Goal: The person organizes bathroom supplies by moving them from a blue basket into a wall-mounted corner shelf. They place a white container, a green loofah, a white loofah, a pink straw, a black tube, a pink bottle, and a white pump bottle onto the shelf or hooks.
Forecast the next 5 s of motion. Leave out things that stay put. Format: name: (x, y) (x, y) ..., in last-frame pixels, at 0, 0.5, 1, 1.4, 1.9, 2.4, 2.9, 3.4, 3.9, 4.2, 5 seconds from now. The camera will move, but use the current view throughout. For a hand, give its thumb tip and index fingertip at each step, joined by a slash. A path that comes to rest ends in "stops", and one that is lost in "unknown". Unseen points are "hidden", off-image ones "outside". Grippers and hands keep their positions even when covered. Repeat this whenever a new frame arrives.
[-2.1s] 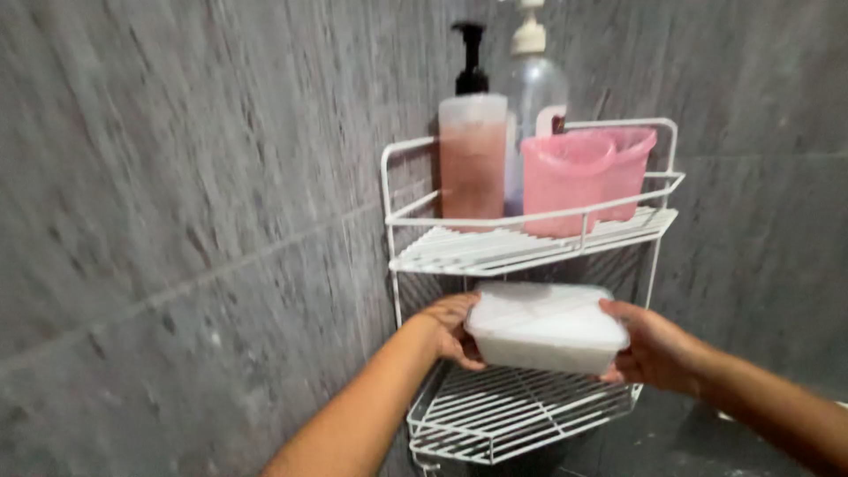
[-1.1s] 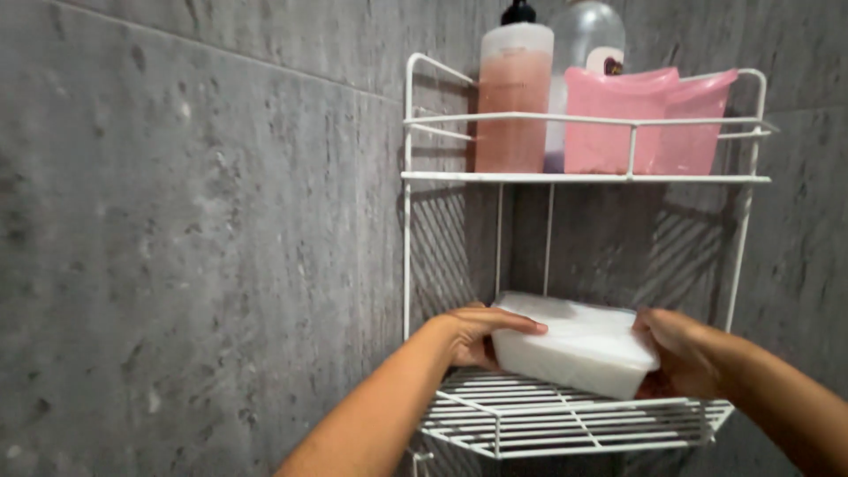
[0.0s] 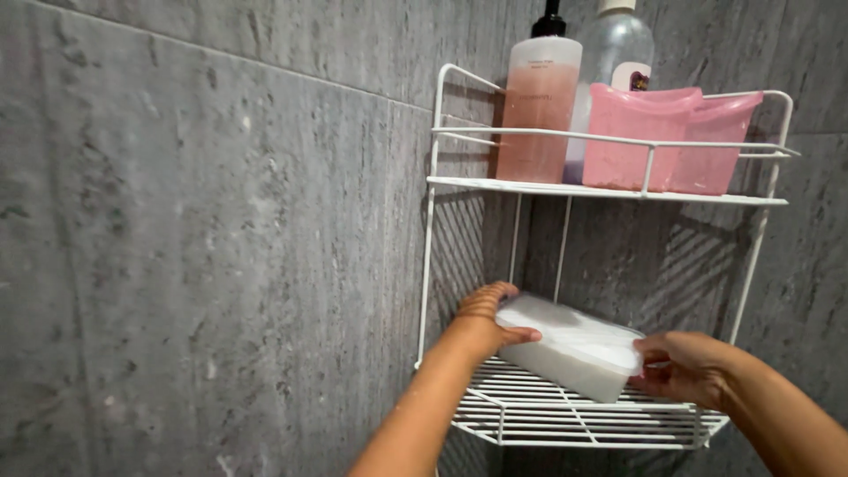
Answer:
white plastic container: (570, 347) (574, 350) (619, 327) (619, 327) (619, 327) (619, 327) hidden hidden hidden hidden hidden
left hand: (536, 342)/(511, 294) (537, 334)/(523, 291) (517, 356)/(537, 319) (679, 345)/(719, 286) outside unknown
right hand: (633, 343)/(626, 358) (632, 347)/(631, 367) (708, 348)/(689, 315) outside unknown

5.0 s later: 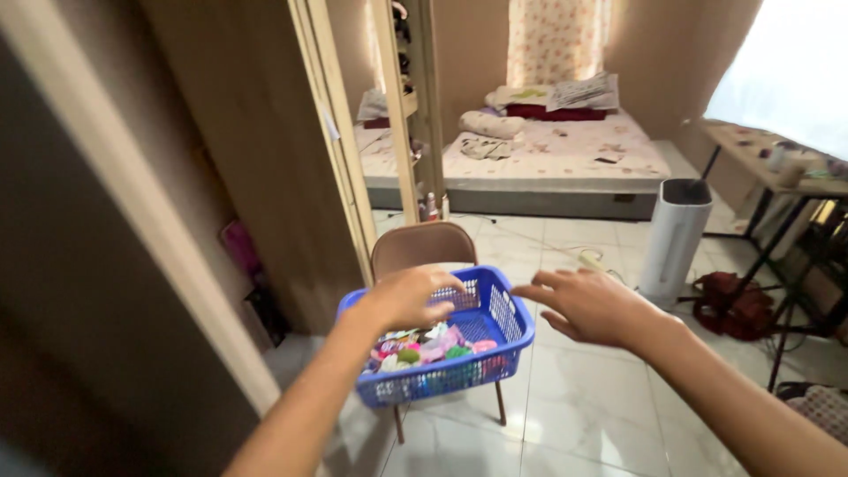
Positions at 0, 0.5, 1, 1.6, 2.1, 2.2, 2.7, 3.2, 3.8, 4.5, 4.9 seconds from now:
green loofah: (457, 352) (457, 352) (457, 352) (457, 352) (457, 352) (457, 352) (465, 365) (445, 332) (434, 333) (373, 271) (374, 297)
left hand: (448, 309)/(460, 291) (503, 254)/(504, 217) (433, 255)/(430, 222) (418, 308)/(416, 290) (440, 371)/(440, 360) (446, 380)/(443, 371) (448, 386)/(446, 377) (442, 330)/(442, 340) (436, 327)/(429, 335) (371, 263)/(370, 268) (362, 296)/(368, 300)
right hand: (545, 316)/(512, 290) (557, 272)/(527, 239) (499, 256)/(469, 230) (460, 302)/(437, 288) (477, 362)/(448, 345) (480, 369)/(448, 355) (479, 377)/(465, 368) (456, 345)/(453, 336) (442, 323)/(438, 330) (416, 265)/(417, 265) (394, 241)/(400, 248)

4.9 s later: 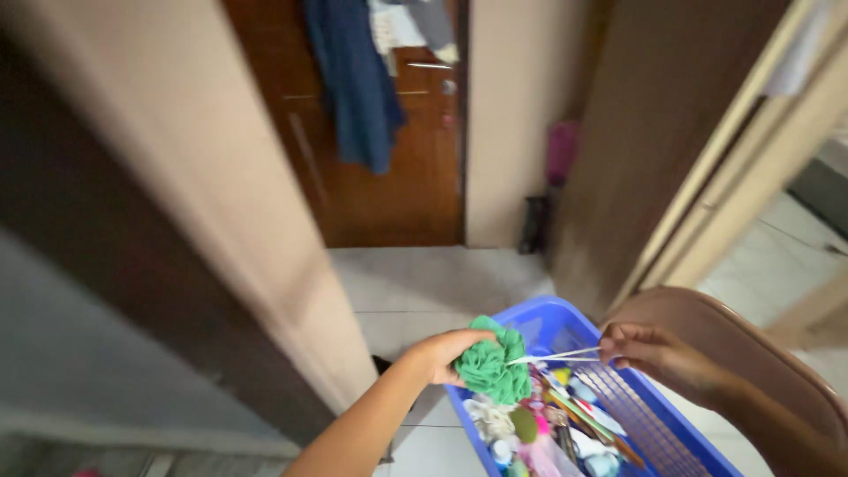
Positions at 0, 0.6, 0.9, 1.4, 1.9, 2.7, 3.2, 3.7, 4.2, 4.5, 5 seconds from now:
green loofah: (494, 362) (148, 451) outside outside outside hidden hidden hidden hidden hidden hidden
left hand: (497, 341)/(502, 351) (178, 407)/(186, 424) outside outside outside unknown
right hand: (613, 341)/(611, 357) (283, 344)/(294, 352) (108, 355)/(108, 367) outside outside unknown

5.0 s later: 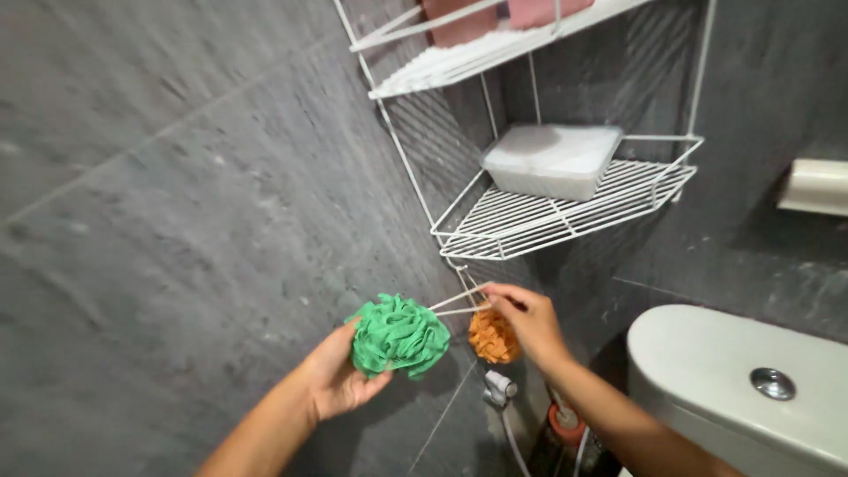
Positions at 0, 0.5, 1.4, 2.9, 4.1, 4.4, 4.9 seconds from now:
green loofah: (399, 337) (430, 362) (483, 344) outside hidden hidden hidden
left hand: (372, 313)/(398, 329) (408, 357)/(430, 354) (473, 337)/(488, 333) outside/(378, 443) unknown
right hand: (493, 297)/(487, 288) (482, 274)/(478, 266) (474, 246)/(471, 241) outside unknown

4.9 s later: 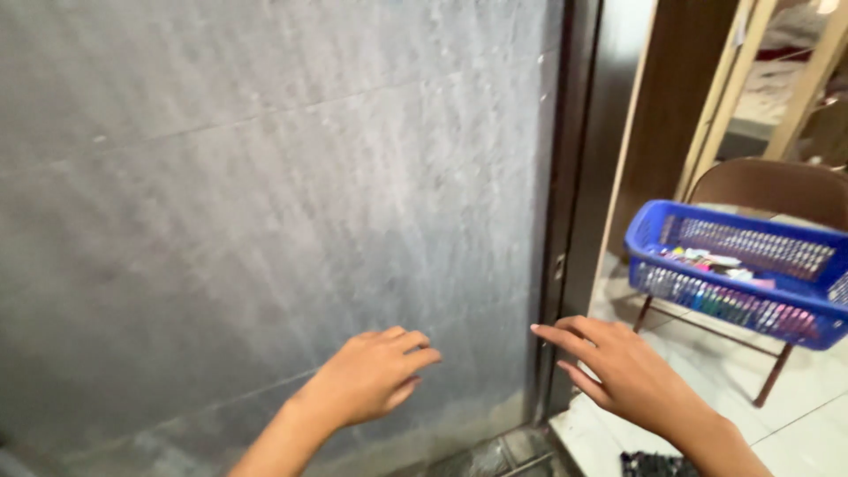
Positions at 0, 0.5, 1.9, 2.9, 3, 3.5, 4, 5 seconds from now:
left hand: (412, 385)/(432, 360) (531, 287)/(550, 274) (787, 173)/(815, 166) (738, 204)/(750, 200) (728, 212)/(737, 207) (674, 264)/(681, 260) (641, 289)/(641, 290) (673, 278)/(655, 272)
right hand: (568, 375)/(535, 325) (672, 266)/(651, 230) outside (811, 192)/(792, 173) (795, 204)/(772, 186) (720, 259)/(699, 246) (682, 299)/(661, 284) (701, 289)/(702, 277)

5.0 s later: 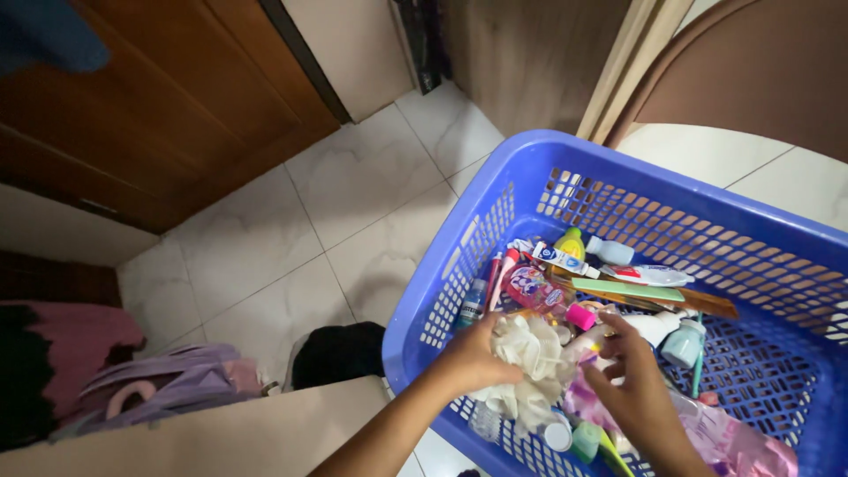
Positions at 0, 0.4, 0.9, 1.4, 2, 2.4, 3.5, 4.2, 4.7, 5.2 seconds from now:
white loofah: (529, 366) (524, 355) (530, 273) (509, 318) hidden hidden hidden hidden hidden hidden
left hand: (518, 377)/(500, 317) (512, 379)/(482, 293) (517, 293)/(511, 254) (489, 389)/(483, 274) unknown
right hand: (584, 372)/(597, 330) (643, 342)/(620, 347) (732, 268)/(708, 285) outside/(840, 183) unknown

